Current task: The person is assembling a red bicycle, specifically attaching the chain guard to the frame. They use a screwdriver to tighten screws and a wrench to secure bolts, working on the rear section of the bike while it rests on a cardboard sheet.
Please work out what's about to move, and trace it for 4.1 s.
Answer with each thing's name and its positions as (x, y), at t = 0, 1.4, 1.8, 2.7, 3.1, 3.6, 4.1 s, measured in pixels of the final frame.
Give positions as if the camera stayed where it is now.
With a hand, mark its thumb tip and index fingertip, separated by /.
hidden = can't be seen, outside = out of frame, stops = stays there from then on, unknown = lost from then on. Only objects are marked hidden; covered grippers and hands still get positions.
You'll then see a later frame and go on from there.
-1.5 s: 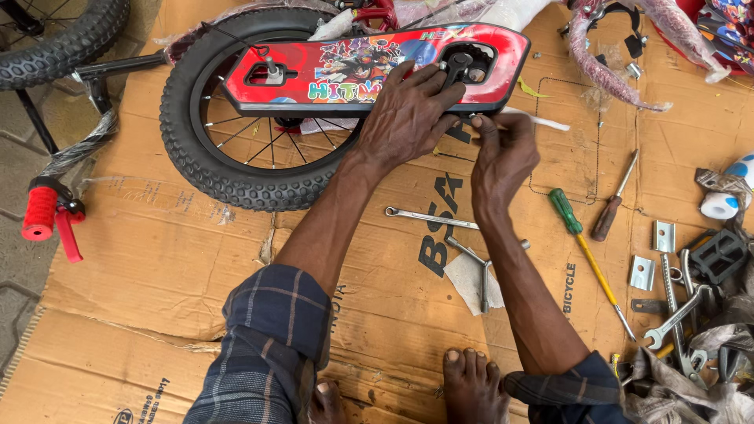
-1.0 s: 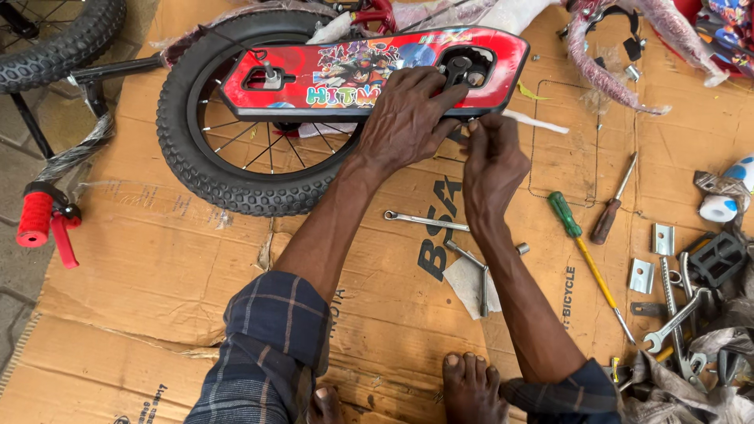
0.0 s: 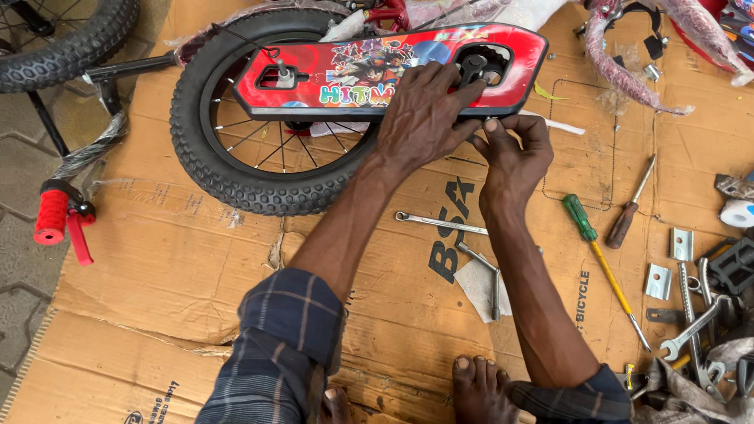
green-handled screwdriver with yellow shaft: (604, 266) (547, 252) (531, 231) (566, 279) (500, 194) (484, 204) (474, 240)
left hand: (474, 127)/(479, 82) (482, 136)/(485, 81) (486, 133)/(484, 78) (391, 47)/(402, 62) (466, 193)/(479, 178) (453, 191)/(481, 196) (461, 240)/(469, 238)
right hand: (490, 120)/(501, 125) (548, 245)/(573, 225) (533, 296)/(550, 261) (544, 278)/(547, 245) (555, 231)/(540, 206) (526, 253)/(518, 234) (499, 273)/(514, 241)

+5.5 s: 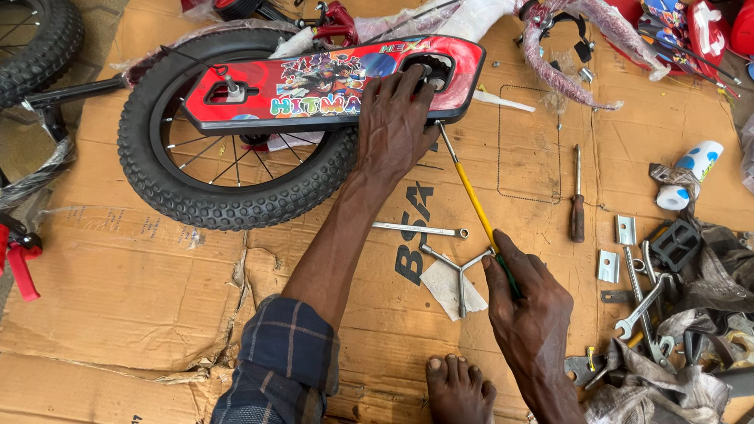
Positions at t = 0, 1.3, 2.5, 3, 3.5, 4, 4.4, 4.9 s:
red children's bicycle with chain guard: (344, 77) (344, 77) (344, 77) (344, 77) (344, 77) (344, 77) (344, 77) (355, 62)
green-handled screwdriver with yellow shaft: (478, 212) (483, 222) (479, 230) (476, 216) (482, 221) (471, 218) (481, 238) (466, 240)
left hand: (432, 129)/(430, 83) (434, 134)/(433, 88) (433, 130)/(433, 86) (432, 131)/(431, 88) (431, 128)/(432, 85) (431, 127)/(430, 84) (433, 132)/(434, 84) (450, 103)/(434, 72)
right hand: (489, 263)/(499, 234) (515, 240)/(488, 235) (508, 247)/(483, 241) (486, 259)/(496, 233) (499, 249)/(492, 234) (471, 252)/(476, 229) (481, 262)/(477, 249) (560, 128)/(553, 124)

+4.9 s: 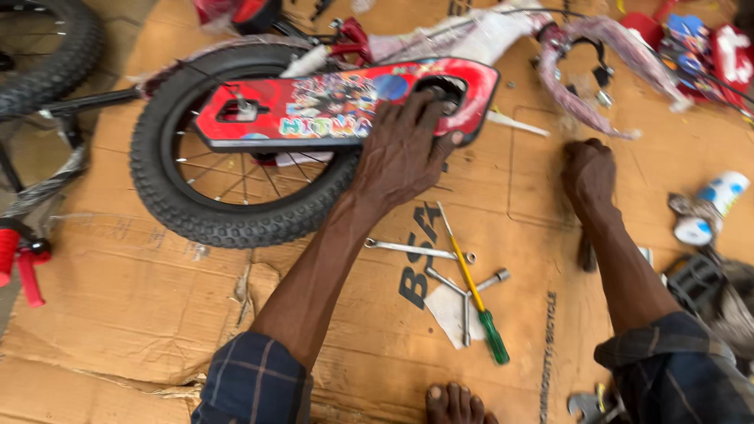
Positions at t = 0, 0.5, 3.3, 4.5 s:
red children's bicycle with chain guard: (357, 97) (357, 92) (340, 76) (340, 81)
left hand: (455, 134)/(441, 102) (335, 62)/(288, 36) (412, 118)/(388, 115) (418, 119)/(392, 108)
right hand: (573, 155)/(566, 150) (628, 43)/(625, 46) unknown

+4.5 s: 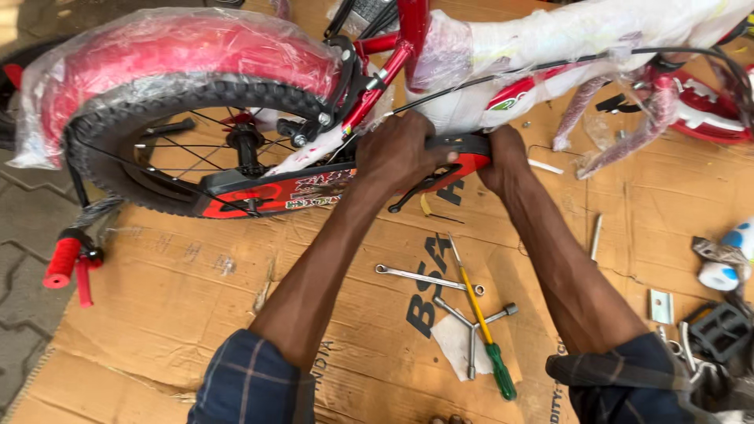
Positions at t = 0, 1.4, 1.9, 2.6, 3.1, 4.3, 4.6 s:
red children's bicycle with chain guard: (377, 118) (373, 116) (369, 114) (367, 117) (364, 118) (363, 116) (360, 111)
green-handled screwdriver with yellow shaft: (481, 318) (481, 318) (481, 318) (481, 318) (481, 318) (481, 328) (524, 308)
left hand: (450, 161)/(426, 148) (430, 158)/(422, 161) (429, 158)/(419, 161) (434, 161)/(420, 155) (435, 161)/(421, 152) (440, 148)/(444, 136) (438, 150)/(439, 137)
right hand: (481, 114)/(470, 112) (475, 150)/(475, 140) (454, 150)/(448, 137) (454, 139)/(449, 130) (451, 144)/(444, 136) (520, 350)/(474, 341) (525, 302)/(505, 294)

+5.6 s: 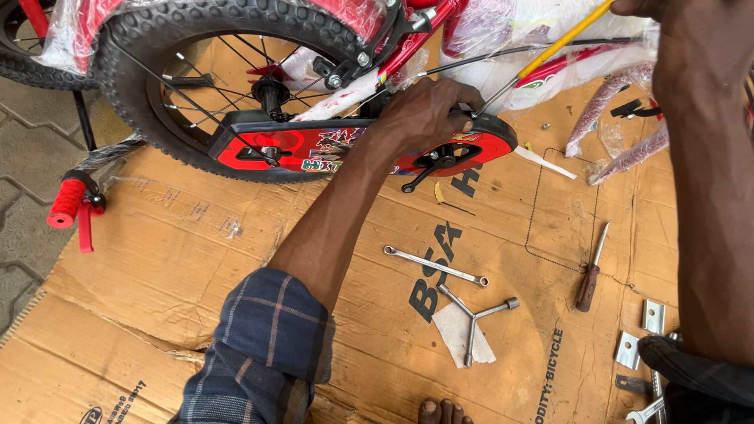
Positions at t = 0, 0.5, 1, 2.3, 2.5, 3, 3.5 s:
green-handled screwdriver with yellow shaft: (580, 27) (582, 26) (576, 21) (599, 29) (599, 29) (582, 29) (588, 30)

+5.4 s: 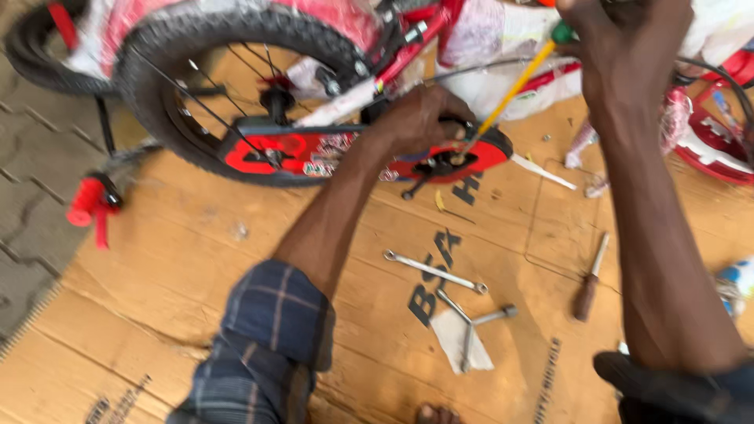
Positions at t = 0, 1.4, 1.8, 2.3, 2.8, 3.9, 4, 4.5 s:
red children's bicycle with chain guard: (391, 85) (397, 85) (397, 86) (396, 85) (399, 91) (398, 94) (403, 89) (403, 109)
green-handled screwdriver with yellow shaft: (530, 71) hidden (545, 286) stops
left hand: (458, 130)/(472, 114) (462, 146)/(458, 129) (467, 140)/(451, 131) (455, 141)/(453, 132) (458, 148)/(450, 137) (457, 156)/(453, 141) (459, 159)/(452, 140) (469, 132)/(441, 137)
right hand: outside (539, 115)/(534, 121) (478, 125)/(477, 118) (474, 131)/(472, 121) (478, 137)/(477, 124) (498, 178)/(502, 173) (487, 221)/(486, 213) (574, 292)/(579, 277)

